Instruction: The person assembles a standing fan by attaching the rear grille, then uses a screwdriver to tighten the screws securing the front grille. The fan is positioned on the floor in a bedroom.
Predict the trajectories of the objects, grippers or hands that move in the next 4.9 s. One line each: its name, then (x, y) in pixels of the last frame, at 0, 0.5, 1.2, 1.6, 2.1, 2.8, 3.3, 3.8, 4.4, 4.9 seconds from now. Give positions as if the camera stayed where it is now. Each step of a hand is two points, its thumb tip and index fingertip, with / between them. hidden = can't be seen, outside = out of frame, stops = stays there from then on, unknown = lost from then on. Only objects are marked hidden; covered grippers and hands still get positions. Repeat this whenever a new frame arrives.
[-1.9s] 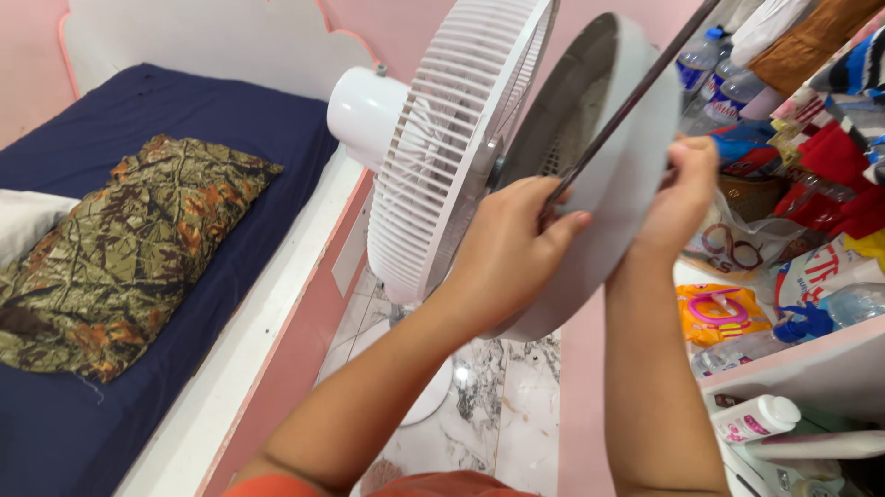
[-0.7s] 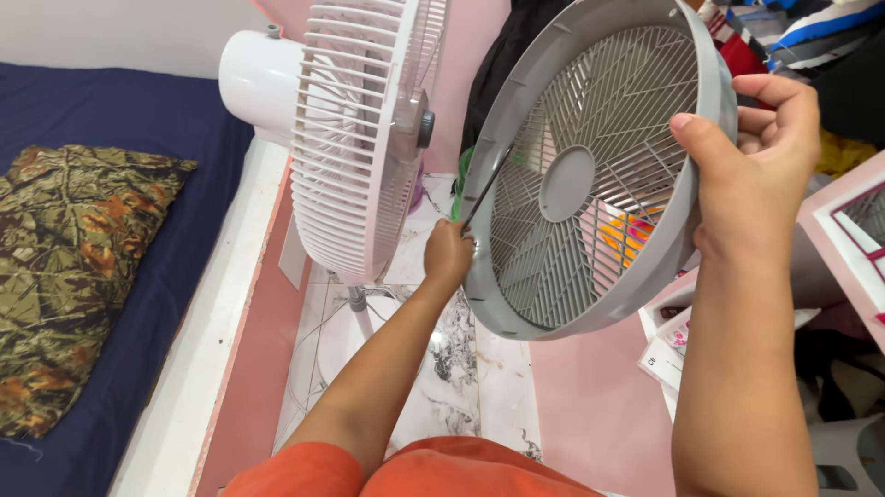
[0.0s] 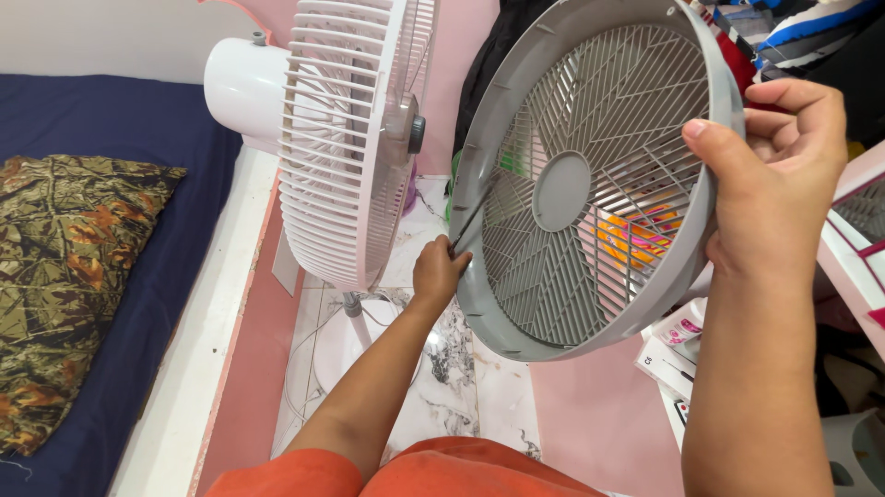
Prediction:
gray round fan grille: (573, 184) (571, 190) (561, 162) (487, 134) (473, 127) (481, 128) (479, 118) (469, 121) (473, 119) (481, 128)
long red-handled screwdriver: (456, 240) (446, 242) (425, 337) (360, 357) (273, 304) (392, 190) (339, 163) (350, 162) outside outside
left hand: (469, 257)/(452, 257) (459, 259)/(445, 261) (444, 327)/(447, 340) (387, 364)/(379, 376) (304, 292)/(310, 291) (438, 201)/(440, 187) (394, 166)/(396, 157) (401, 169)/(403, 163) (368, 32)/(401, 38) outside
right hand: (694, 124)/(763, 86) (687, 125)/(747, 86) (606, 123)/(677, 77) (496, 101)/(559, 71) (456, 92)/(529, 57) (451, 79)/(526, 49) (443, 81)/(517, 53) (490, 67)/(516, 37) (528, 70)/(539, 51) (536, 68)/(548, 48)

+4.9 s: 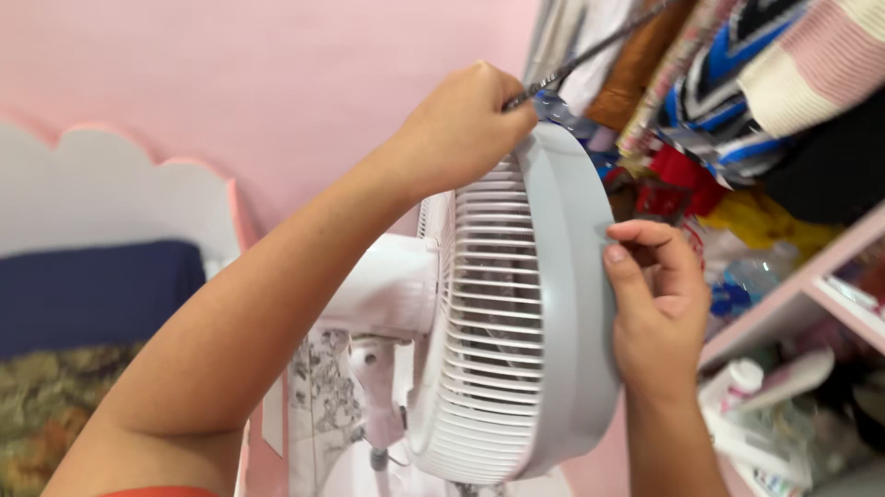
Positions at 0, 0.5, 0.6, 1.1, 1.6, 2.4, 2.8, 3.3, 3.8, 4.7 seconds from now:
gray round fan grille: (570, 297) (589, 297) (597, 288) (571, 277) (590, 242) (639, 239) (635, 217) (623, 202) (677, 156) (687, 162)
long red-handled screwdriver: (519, 99) (541, 151) (549, 140) (542, 128) (564, 118) (559, 109) (553, 108) (586, 94) (629, 96) (638, 116)
white standing fan: (440, 290) (440, 290) (433, 271) (417, 276) (410, 272) (450, 260) (445, 253) (436, 248) (469, 228) (491, 227)
left hand: (529, 103)/(513, 120) (528, 157)/(543, 150) (532, 155)/(552, 148) (525, 140)/(537, 136) (563, 146)/(576, 131) (566, 127)/(557, 119) (565, 123)/(554, 121) (590, 100)/(594, 93) (612, 120)/(627, 110) (623, 123)/(637, 120)
right hand: (613, 242)/(619, 225) (600, 260)/(622, 226) (569, 279)/(622, 224) (563, 255)/(605, 213) (611, 281)/(653, 246) (663, 259)/(704, 226) (650, 225)/(684, 190) (676, 230)/(708, 192) (704, 226)/(742, 191) (723, 238)/(735, 227)

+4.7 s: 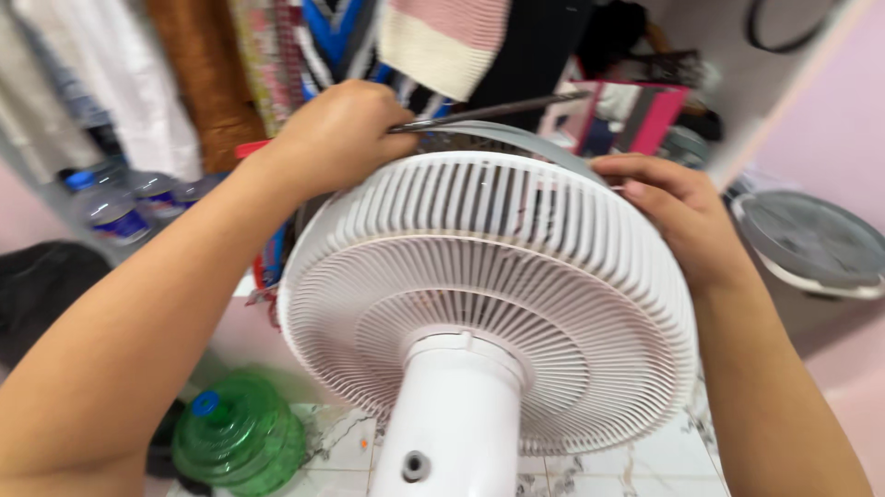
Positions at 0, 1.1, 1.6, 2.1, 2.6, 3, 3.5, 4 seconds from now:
gray round fan grille: (519, 145) (531, 163) (515, 154) (496, 155) (473, 148) (470, 152) (475, 159) (484, 162)
long red-handled screwdriver: (412, 127) (385, 134) (361, 139) (341, 150) (358, 109) (360, 125) (350, 132) (350, 132)
white standing fan: (467, 362) (462, 389) stops
left hand: (411, 143)/(407, 130) (394, 152)/(407, 125) (381, 167)/(370, 150) (361, 172)/(352, 161) (377, 127)/(359, 154) (376, 137)/(365, 165) (364, 143)/(354, 173) (359, 142)/(355, 178)
right hand: (626, 189)/(598, 171) (698, 280)/(658, 234) (673, 246)/(630, 217) (646, 261)/(618, 214) (677, 261)/(624, 216) (669, 256)/(616, 220) (662, 255)/(609, 224) (675, 249)/(613, 221)

